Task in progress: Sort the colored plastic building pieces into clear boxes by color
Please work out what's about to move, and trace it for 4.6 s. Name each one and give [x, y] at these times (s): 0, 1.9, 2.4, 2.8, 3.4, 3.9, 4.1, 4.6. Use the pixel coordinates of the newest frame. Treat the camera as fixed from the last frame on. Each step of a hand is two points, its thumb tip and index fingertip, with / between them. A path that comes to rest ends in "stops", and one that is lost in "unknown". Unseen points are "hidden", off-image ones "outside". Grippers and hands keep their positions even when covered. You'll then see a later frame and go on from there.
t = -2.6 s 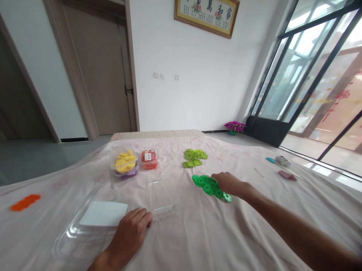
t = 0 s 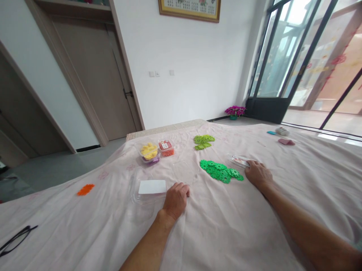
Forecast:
small clear plastic box: [180, 178] [180, 178] [186, 178] stops
clear lid with printed label: [240, 162] [219, 146] [214, 148] stops
left hand: [185, 191]/[188, 197] [167, 166]/[166, 164] [177, 163]/[173, 156] [178, 163]/[173, 157] [180, 164]/[176, 156] stops
right hand: [248, 168]/[246, 163] [218, 151]/[217, 146] [204, 166]/[203, 159] [205, 166]/[206, 162] [199, 155]/[198, 156] [202, 162]/[204, 161] [202, 160]/[204, 159] [204, 161]/[202, 158]

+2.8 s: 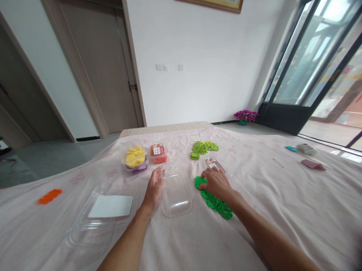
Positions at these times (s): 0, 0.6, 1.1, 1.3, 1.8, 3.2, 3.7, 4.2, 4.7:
right hand: [200, 186]/[202, 180] [194, 171]/[192, 172] [198, 180]/[200, 178] [198, 177]/[201, 177] [199, 180]/[198, 175] [202, 178]/[203, 176] [218, 188]/[211, 181] [223, 192]/[217, 183] [195, 174]/[195, 169]

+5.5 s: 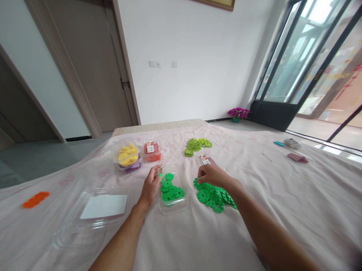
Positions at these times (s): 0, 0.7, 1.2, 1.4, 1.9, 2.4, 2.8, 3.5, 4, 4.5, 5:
pile of green snowflake pieces: [214, 196] [214, 196] [214, 196] [214, 196] [214, 196] [214, 196] [214, 196] [206, 192] [192, 176] [192, 176] [199, 180]
right hand: [200, 183]/[201, 180] [202, 179]/[204, 177] [190, 179]/[188, 172] [203, 195]/[200, 188] [201, 180]/[200, 174] [199, 174]/[201, 171] [191, 177]/[190, 161] [205, 203]/[205, 181] [190, 172]/[188, 167] [190, 180]/[189, 172] [188, 170]/[189, 169]

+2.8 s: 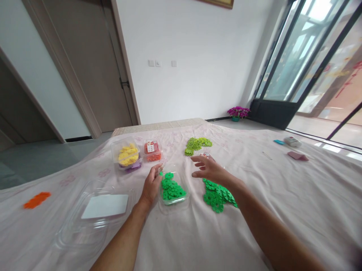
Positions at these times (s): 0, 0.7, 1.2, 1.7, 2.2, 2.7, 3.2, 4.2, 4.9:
pile of green snowflake pieces: [217, 195] [207, 191] [192, 175] [193, 175] [199, 179] [199, 179] [199, 179] [196, 177] [199, 180]
right hand: [192, 176]/[190, 160] [206, 202]/[205, 180] [190, 172]/[188, 166] [190, 179]/[189, 171] [188, 169]/[190, 168] [201, 168]/[199, 165] [201, 176]/[201, 173] [190, 176]/[192, 168] [194, 161]/[191, 163]

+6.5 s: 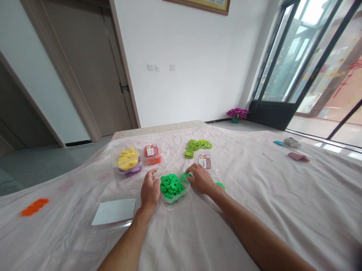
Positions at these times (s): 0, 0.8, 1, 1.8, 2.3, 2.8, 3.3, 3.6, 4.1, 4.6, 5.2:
pile of green snowflake pieces: [188, 178] [202, 185] [202, 185] [201, 185] [212, 186] [212, 186] [216, 188] [212, 187] [196, 185] [168, 188] [168, 188]
left hand: [157, 179]/[157, 170] [158, 179]/[158, 170] [158, 178]/[158, 170] [158, 179]/[158, 170] [158, 178]/[158, 170] [157, 179]/[158, 170] [157, 179]/[158, 170] [157, 179]/[158, 170] [157, 179]/[158, 170] [157, 179]/[157, 170] [153, 178]/[148, 168]
right hand: [189, 177]/[187, 175] [205, 183]/[201, 170] [207, 191]/[199, 176] [206, 192]/[203, 182] [198, 182]/[199, 177] [206, 180]/[202, 172] [219, 192]/[210, 180] [216, 189]/[210, 181] [199, 187]/[197, 181] [193, 168]/[193, 160] [202, 170]/[207, 168]

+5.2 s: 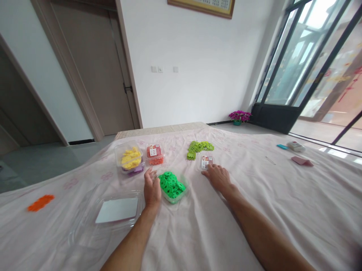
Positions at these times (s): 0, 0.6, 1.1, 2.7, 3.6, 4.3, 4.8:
clear lid with printed label: [206, 163] [206, 163] [207, 162] [210, 164] [175, 183] stops
left hand: [156, 178]/[151, 169] [156, 176]/[152, 169] [158, 178]/[155, 169] [160, 175]/[160, 171] stops
right hand: [204, 171]/[209, 170] [206, 171]/[210, 167] [202, 171]/[206, 165] [209, 173]/[211, 166] [177, 207]/[174, 183] [191, 176]/[195, 187] [190, 179]/[191, 184]

